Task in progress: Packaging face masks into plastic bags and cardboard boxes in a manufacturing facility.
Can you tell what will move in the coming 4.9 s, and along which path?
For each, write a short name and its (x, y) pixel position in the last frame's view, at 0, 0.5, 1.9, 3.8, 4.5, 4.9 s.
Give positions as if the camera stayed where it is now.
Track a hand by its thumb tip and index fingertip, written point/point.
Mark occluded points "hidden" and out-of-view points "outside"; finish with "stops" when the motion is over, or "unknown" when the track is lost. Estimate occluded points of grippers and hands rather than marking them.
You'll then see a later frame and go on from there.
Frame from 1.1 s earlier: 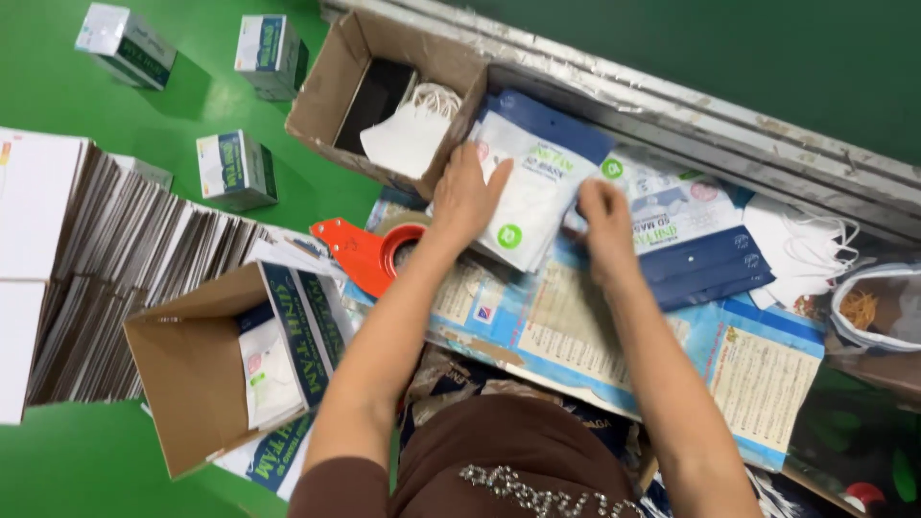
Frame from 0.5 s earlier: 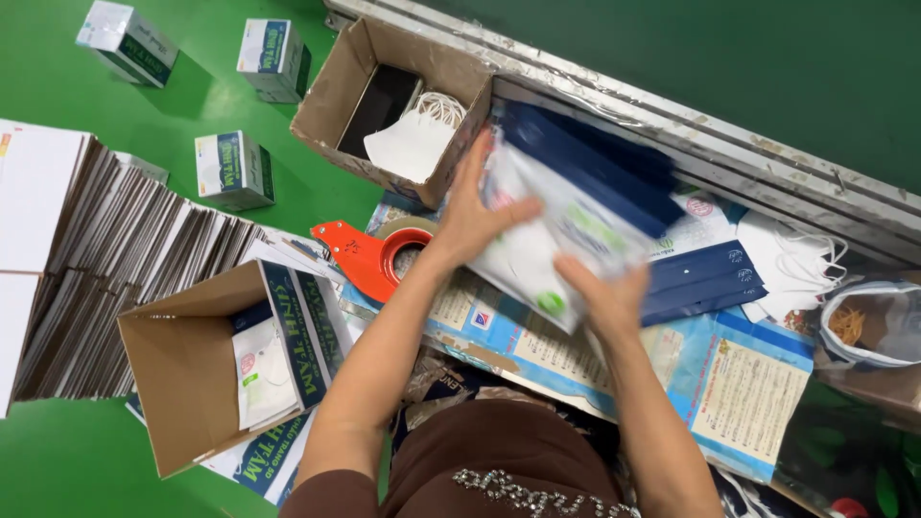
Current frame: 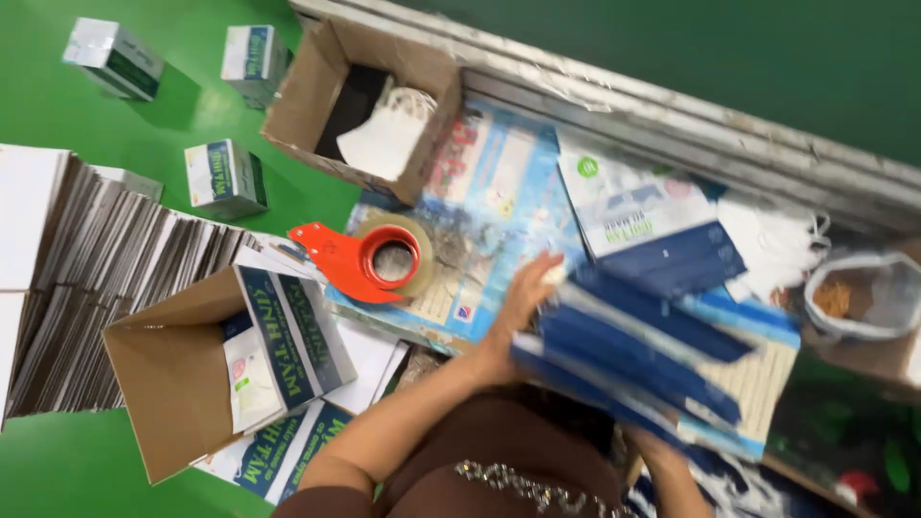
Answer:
stack of white and navy mask packets: (630, 360) (587, 361) (113, 332) (246, 367) hidden hidden
white and blue printed mask carton: (227, 370) (227, 370) (227, 370) hidden (254, 387) (280, 390)
left hand: (568, 354)/(560, 293) (534, 311)/(555, 290) (125, 378)/(118, 338) unknown
right hand: (610, 392)/(614, 372) (609, 451)/(654, 337) (606, 347)/(596, 318) (530, 410)/(526, 373) (336, 418)/(308, 386) (311, 370)/(294, 339)

